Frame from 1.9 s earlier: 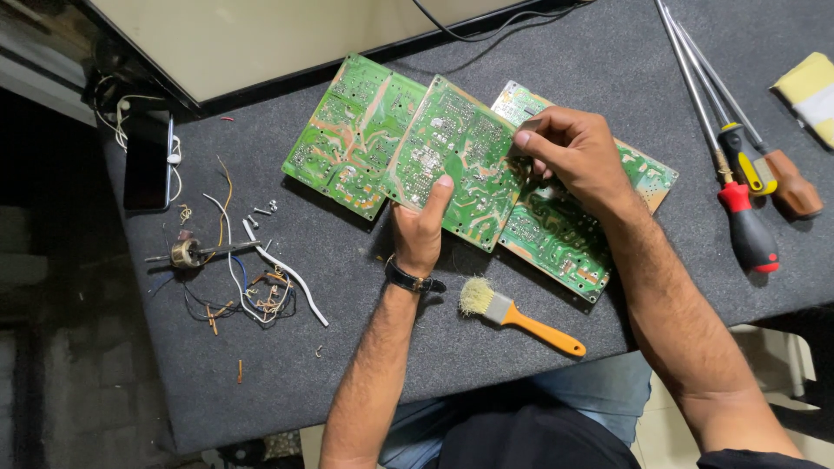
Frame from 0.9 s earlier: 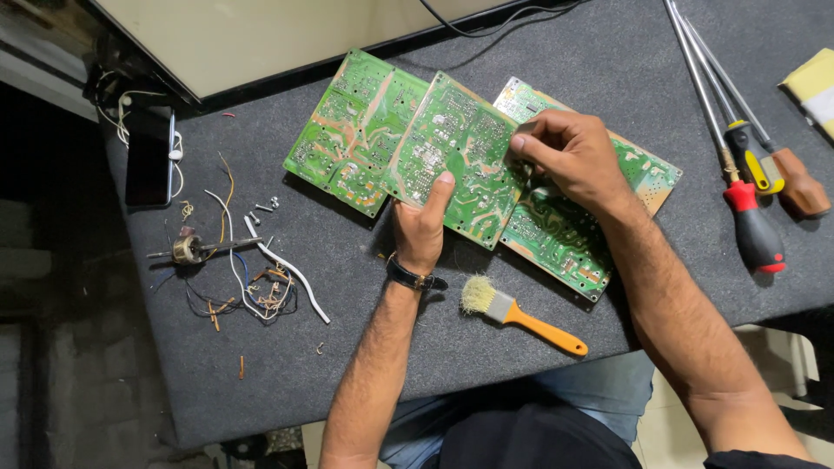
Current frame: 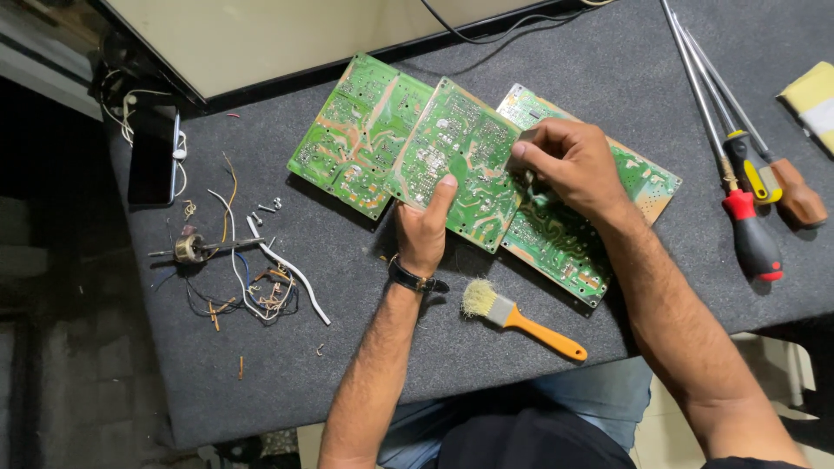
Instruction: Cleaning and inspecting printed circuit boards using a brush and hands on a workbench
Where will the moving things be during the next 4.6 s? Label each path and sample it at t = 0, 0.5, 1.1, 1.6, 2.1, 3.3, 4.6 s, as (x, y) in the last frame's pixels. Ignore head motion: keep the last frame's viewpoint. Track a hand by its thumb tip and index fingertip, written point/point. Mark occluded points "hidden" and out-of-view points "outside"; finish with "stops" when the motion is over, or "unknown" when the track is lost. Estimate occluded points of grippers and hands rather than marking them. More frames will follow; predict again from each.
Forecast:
small metal blade: (526, 135) (532, 128) (530, 133) (532, 129) (528, 131) (525, 138) (551, 127)
left hand: (451, 185)/(434, 155) (453, 187)/(434, 160) (452, 187)/(436, 162) (456, 187)/(438, 161) (452, 192)/(440, 171) (452, 182)/(436, 158) (457, 180)/(418, 143)
right hand: (511, 143)/(520, 152) (511, 142)/(519, 152) (516, 140)/(523, 149) (513, 141)/(522, 150) (514, 141)/(523, 150) (511, 146)/(521, 156) (537, 133)/(548, 150)

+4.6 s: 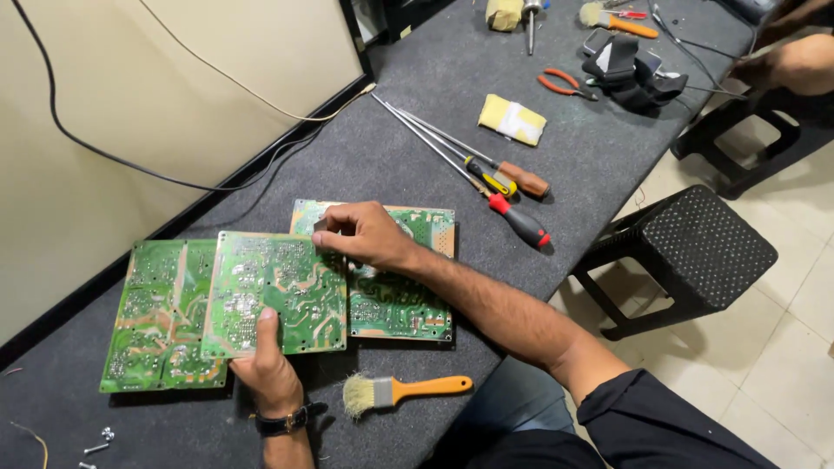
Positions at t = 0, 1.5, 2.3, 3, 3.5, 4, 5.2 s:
green circuit board: (278, 293) (275, 293) (277, 289) (282, 292) (288, 298) (291, 300) (297, 310)
small metal blade: (322, 227) (317, 223) (316, 229) (319, 227) (316, 235) (311, 251) (312, 233)
left hand: (268, 308)/(218, 297) (265, 312)/(237, 298) (273, 313)/(254, 301) (260, 315)/(240, 302) (252, 310)/(223, 296) (244, 312)/(237, 295) (244, 309)/(228, 289)
right hand: (314, 237)/(332, 243) (310, 236)/(319, 239) (311, 244)/(318, 244) (314, 240)/(322, 242) (312, 248)/(318, 248) (306, 266)/(310, 265) (308, 242)/(316, 245)

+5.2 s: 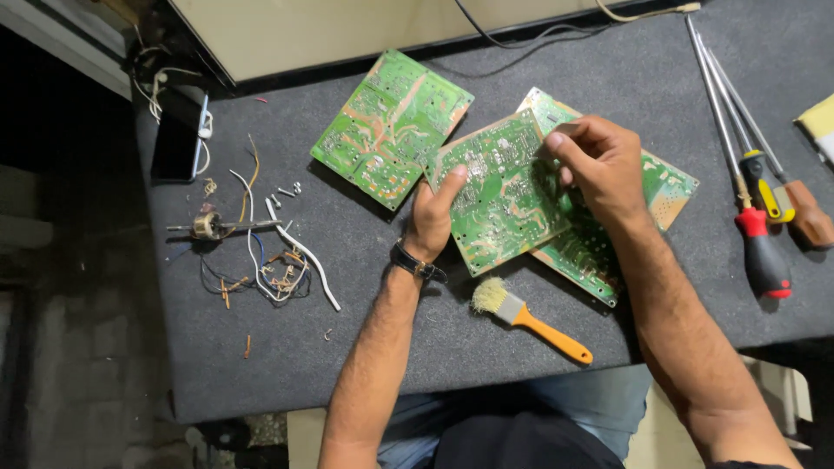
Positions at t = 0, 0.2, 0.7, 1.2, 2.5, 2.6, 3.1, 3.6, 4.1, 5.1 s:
small metal blade: (559, 130) (547, 145) (542, 146) (535, 151) (574, 124) (574, 121) (570, 123) (567, 127) (557, 139) (552, 143)
left hand: (468, 161)/(452, 135) (470, 164)/(455, 135) (470, 166)/(463, 150) (464, 172)/(467, 168) (476, 159)/(465, 140) (475, 156)/(464, 136) (465, 170)/(465, 168) (462, 177)/(465, 195) (470, 167)/(470, 183) (478, 170)/(468, 157)
right hand: (549, 136)/(553, 144) (534, 148)/(540, 153) (528, 151)/(533, 156) (521, 155)/(525, 161) (559, 131)/(560, 140) (560, 130)/(561, 138) (555, 131)/(557, 137) (557, 133)/(558, 139) (538, 146)/(534, 150) (534, 150)/(531, 155)

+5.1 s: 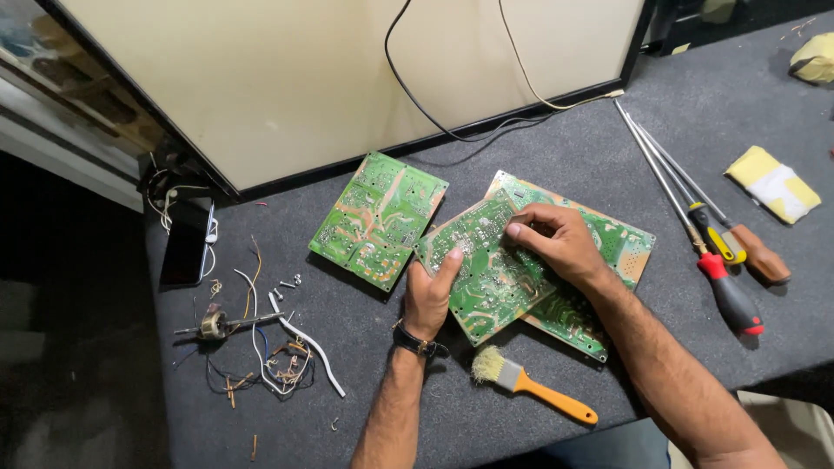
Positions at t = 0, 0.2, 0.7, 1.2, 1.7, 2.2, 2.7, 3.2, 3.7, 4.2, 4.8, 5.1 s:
small metal blade: (519, 219) (520, 218) (517, 217) (517, 217) (513, 222) (513, 214) (525, 206) (489, 192) (470, 207) (519, 221) (514, 222) (512, 222)
left hand: (458, 249)/(449, 236) (459, 251)/(452, 243) (463, 250)/(459, 250) (456, 246)/(451, 231) (450, 247)/(447, 236) (448, 249)/(451, 247) (463, 256)/(464, 246) (429, 255)/(424, 278) (452, 271)/(452, 260) (454, 252)/(446, 273) stops
right hand: (504, 226)/(502, 231) (504, 226)/(503, 230) (503, 226)/(503, 231) (504, 227)/(503, 232) (500, 228)/(500, 232) (502, 224)/(505, 230) (513, 210)/(517, 217) (479, 207)/(489, 218) (468, 197)/(476, 207) (525, 212)/(525, 213) (505, 227)/(507, 231) (503, 226)/(505, 232)

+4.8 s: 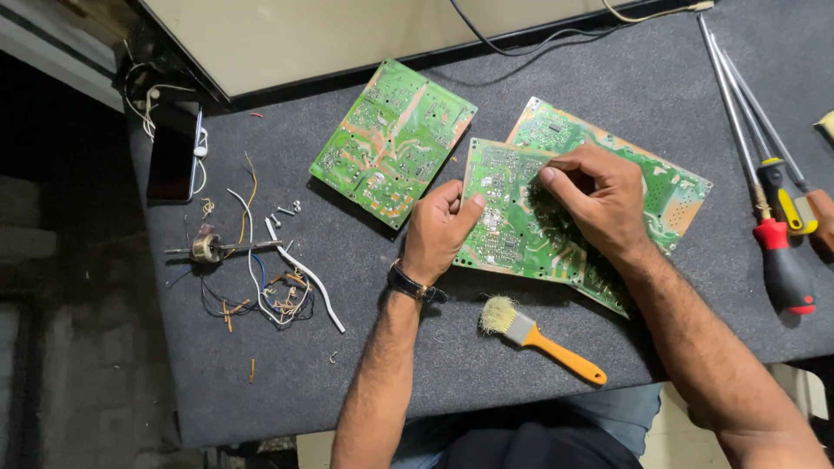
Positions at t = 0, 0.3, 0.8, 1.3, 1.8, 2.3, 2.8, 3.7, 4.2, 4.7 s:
left hand: (481, 195)/(465, 220) (480, 196)/(466, 221) (483, 198)/(469, 222) (483, 201)/(469, 222) (484, 201)/(468, 223) (484, 200)/(470, 222) (482, 199)/(469, 223) (480, 198)/(444, 218) (485, 200)/(470, 220) (475, 197)/(462, 218)

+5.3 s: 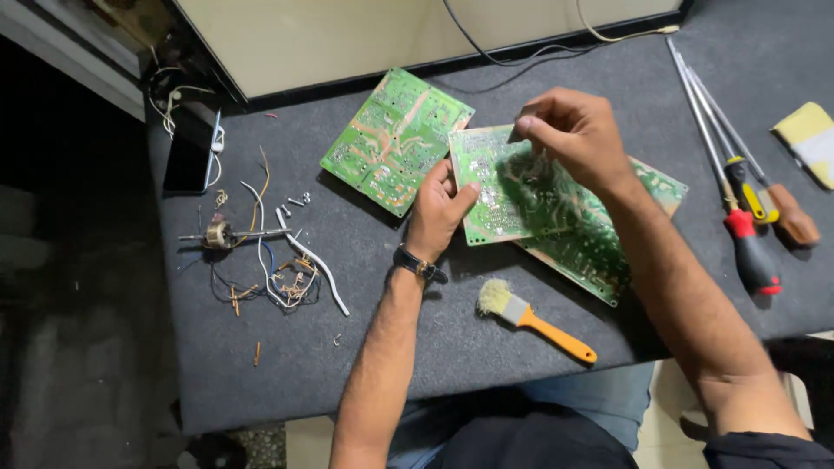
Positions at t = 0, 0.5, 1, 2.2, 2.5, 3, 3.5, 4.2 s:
small metal blade: (517, 133) (540, 131) (528, 135) (524, 137) (527, 136) hidden hidden hidden
right hand: (517, 122)/(518, 124) (533, 131)/(536, 130) (522, 139)/(531, 143) (519, 139)/(528, 148) (522, 137)/(529, 146) (520, 142)/(526, 148) (533, 135)/(535, 136) (530, 138)/(534, 137)

